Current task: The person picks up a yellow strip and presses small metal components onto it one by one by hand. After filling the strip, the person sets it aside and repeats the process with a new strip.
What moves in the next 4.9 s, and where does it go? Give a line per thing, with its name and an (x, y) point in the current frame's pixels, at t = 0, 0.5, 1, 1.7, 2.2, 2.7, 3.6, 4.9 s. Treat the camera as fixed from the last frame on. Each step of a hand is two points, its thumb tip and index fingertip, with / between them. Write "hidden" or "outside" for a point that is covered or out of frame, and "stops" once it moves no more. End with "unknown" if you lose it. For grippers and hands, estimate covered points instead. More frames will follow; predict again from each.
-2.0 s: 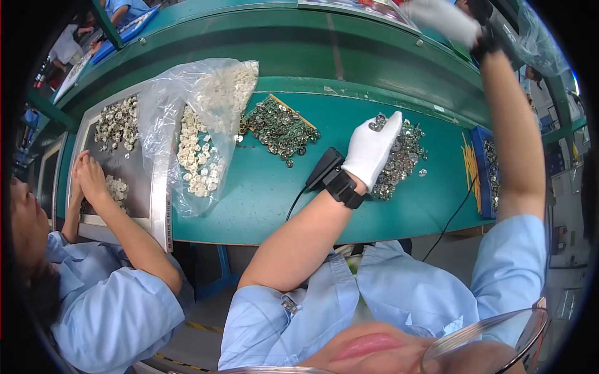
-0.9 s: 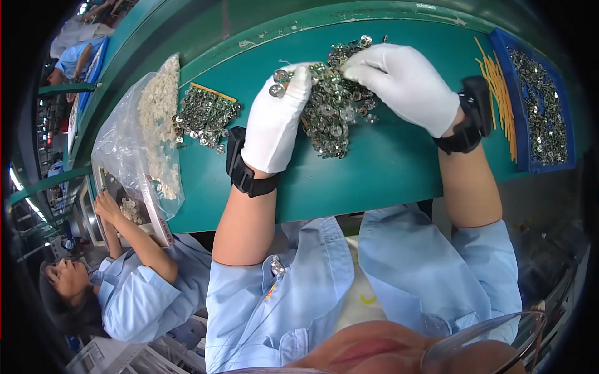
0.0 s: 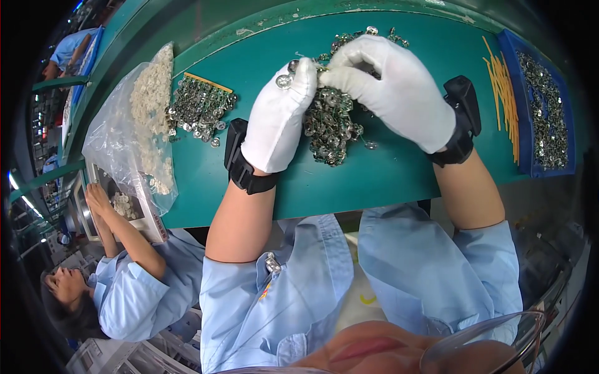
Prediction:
yellow strip with green circuit boards and metal discs: (328, 117) (333, 108) (340, 115) (340, 128) (332, 126) (331, 137) (335, 116) (328, 106)
left hand: (310, 62)/(324, 83) (307, 60)/(321, 78) (316, 69)/(324, 90) (319, 71)/(336, 92) (315, 64)/(340, 89) (315, 69)/(345, 98) (340, 84)/(344, 77) (310, 70)/(329, 65)
right hand: (333, 72)/(337, 71) (358, 54)/(355, 53) (344, 70)/(344, 75) (334, 85)/(338, 84) (338, 66)/(336, 59) (330, 89)/(335, 94) (339, 59)/(335, 57) (345, 69)/(343, 69)

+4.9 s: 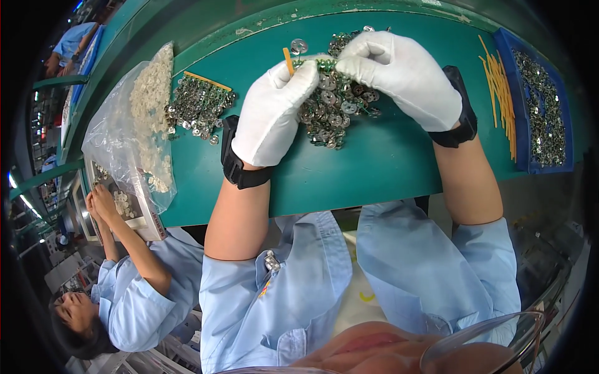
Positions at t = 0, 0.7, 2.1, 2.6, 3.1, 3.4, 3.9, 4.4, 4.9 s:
yellow strip with green circuit boards and metal discs: (328, 101) (329, 104) (330, 146) (346, 81) (338, 92) (338, 99) (338, 119) (336, 114) (333, 106)
left hand: (310, 66)/(329, 61) (319, 68)/(327, 71) (306, 111)/(323, 99) (344, 43)/(336, 44) (324, 53)/(330, 45) (337, 65)/(339, 67) (321, 66)/(324, 86) (326, 64)/(330, 79) (312, 55)/(318, 74)
right hand: (345, 65)/(343, 65) (342, 62)/(337, 56) (342, 97)/(345, 97) (382, 20)/(378, 20) (356, 42)/(373, 43) (353, 59)/(367, 70) (343, 60)/(341, 67) (358, 53)/(358, 54) (368, 51)/(363, 42)

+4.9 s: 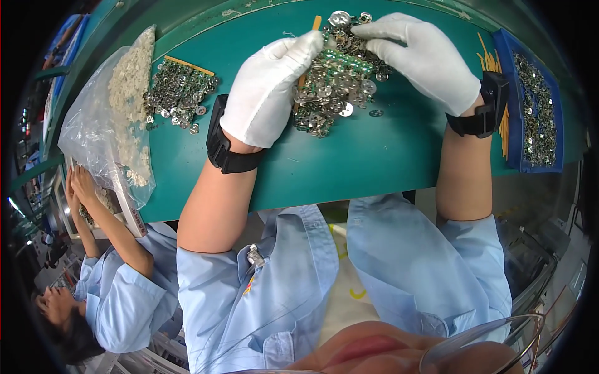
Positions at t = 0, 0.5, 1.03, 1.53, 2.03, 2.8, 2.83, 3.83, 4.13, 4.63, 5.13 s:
yellow strip with green circuit boards and metal discs: (329, 86) (335, 89) (320, 72) (307, 69) (317, 75) (147, 244) (144, 248) (330, 70) (331, 75) (338, 93) (335, 88)
left hand: (313, 37)/(317, 56) (328, 40)/(345, 59) (298, 31)/(310, 50) (276, 24)/(293, 43) (304, 37)/(311, 49) (115, 244)/(127, 231) (114, 250)/(124, 236) (318, 22)/(327, 39) (336, 39)/(338, 44) (327, 40)/(358, 51) (319, 42)/(345, 47)
right hand: (367, 37)/(362, 28) (347, 43)/(345, 49) (370, 34)/(366, 26) (368, 38)/(363, 32) (364, 42)/(356, 40) (363, 33)/(374, 36) (366, 32)/(377, 35) (350, 42)/(347, 41) (351, 50)/(350, 49) (358, 56)/(351, 57) (356, 57)/(353, 53)

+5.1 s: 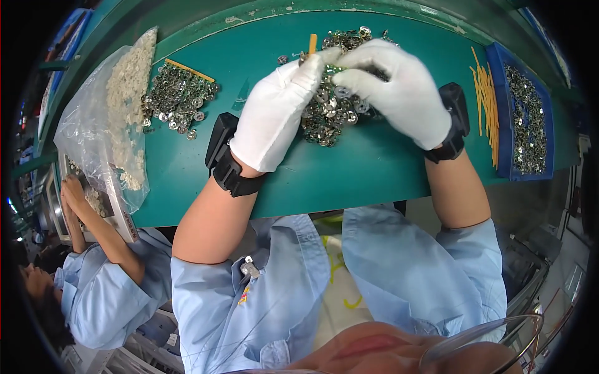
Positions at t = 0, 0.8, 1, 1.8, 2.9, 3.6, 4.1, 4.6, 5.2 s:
yellow strip with green circuit boards and metal discs: (326, 103) (331, 108) (336, 110) (329, 103) (314, 94) (320, 104) (323, 108) (325, 105) (329, 120)
left hand: (312, 56)/(340, 61) (330, 69)/(339, 70) (332, 83)/(338, 92) (314, 68)/(326, 79) (297, 56)/(305, 78) (297, 63)/(312, 78) (309, 66)/(314, 91) (308, 65)/(313, 88) (319, 76)/(329, 93)
right hand: (349, 72)/(347, 68) (344, 81)/(347, 79) (354, 73)/(354, 74) (355, 66)/(354, 61) (366, 63)/(368, 61) (351, 84)/(347, 82) (340, 88)/(339, 88) (344, 79)/(347, 73) (337, 85)/(339, 88)

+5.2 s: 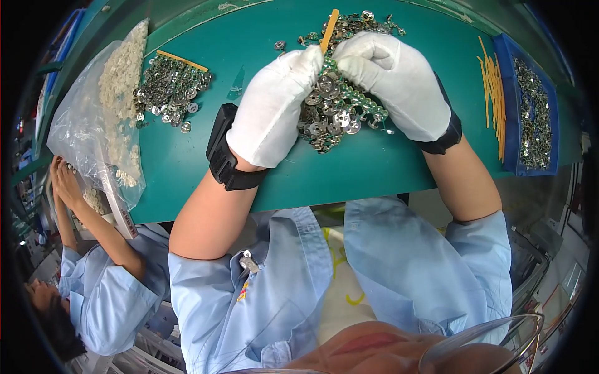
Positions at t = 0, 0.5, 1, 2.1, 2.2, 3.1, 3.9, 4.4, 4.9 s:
yellow strip with green circuit boards and metal discs: (332, 103) (334, 93) (341, 93) (315, 73) (322, 75) (322, 122) (307, 99) (321, 84) (324, 85)
left hand: (322, 57)/(332, 75) (316, 49)/(324, 75) (338, 59)/(339, 78) (280, 32)/(308, 42) (281, 35)/(317, 45) (328, 60)/(338, 77) (288, 31)/(307, 66) (307, 36)/(323, 57) (314, 48)/(330, 58)
right hand: (341, 67)/(343, 70) (355, 60)/(359, 60) (349, 59)/(351, 58) (360, 46)/(357, 50) (364, 46)/(360, 53) (341, 63)/(343, 67) (350, 60)/(344, 42) (341, 70)/(341, 64) (353, 61)/(350, 60)

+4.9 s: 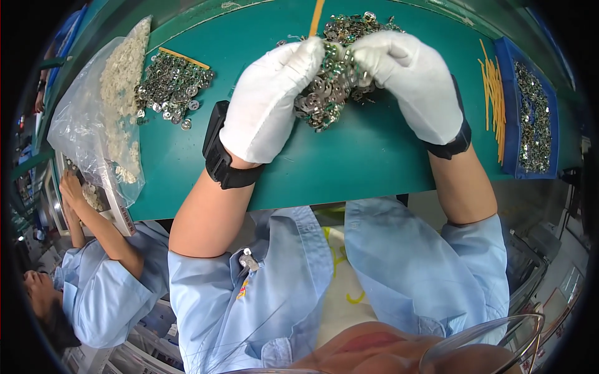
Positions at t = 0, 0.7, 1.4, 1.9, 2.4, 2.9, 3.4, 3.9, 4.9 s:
yellow strip with green circuit boards and metal discs: (326, 84) (327, 96) (325, 96) (324, 93) (321, 81) (341, 92) (339, 96) (335, 91) (323, 90)
left hand: (316, 47)/(332, 57) (328, 59)/(338, 62) (333, 56)/(341, 62) (334, 54)/(337, 64) (306, 42)/(325, 38) (335, 65)/(347, 74) (332, 59)/(350, 72) (327, 60)/(345, 69) (326, 47)/(327, 74)
right hand: (355, 61)/(352, 60) (344, 62)/(338, 66) (346, 60)/(345, 65) (359, 53)/(357, 45) (365, 43)/(359, 31) (359, 59)/(360, 57) (361, 60)/(360, 58) (355, 61)/(353, 59) (355, 53)/(352, 52)

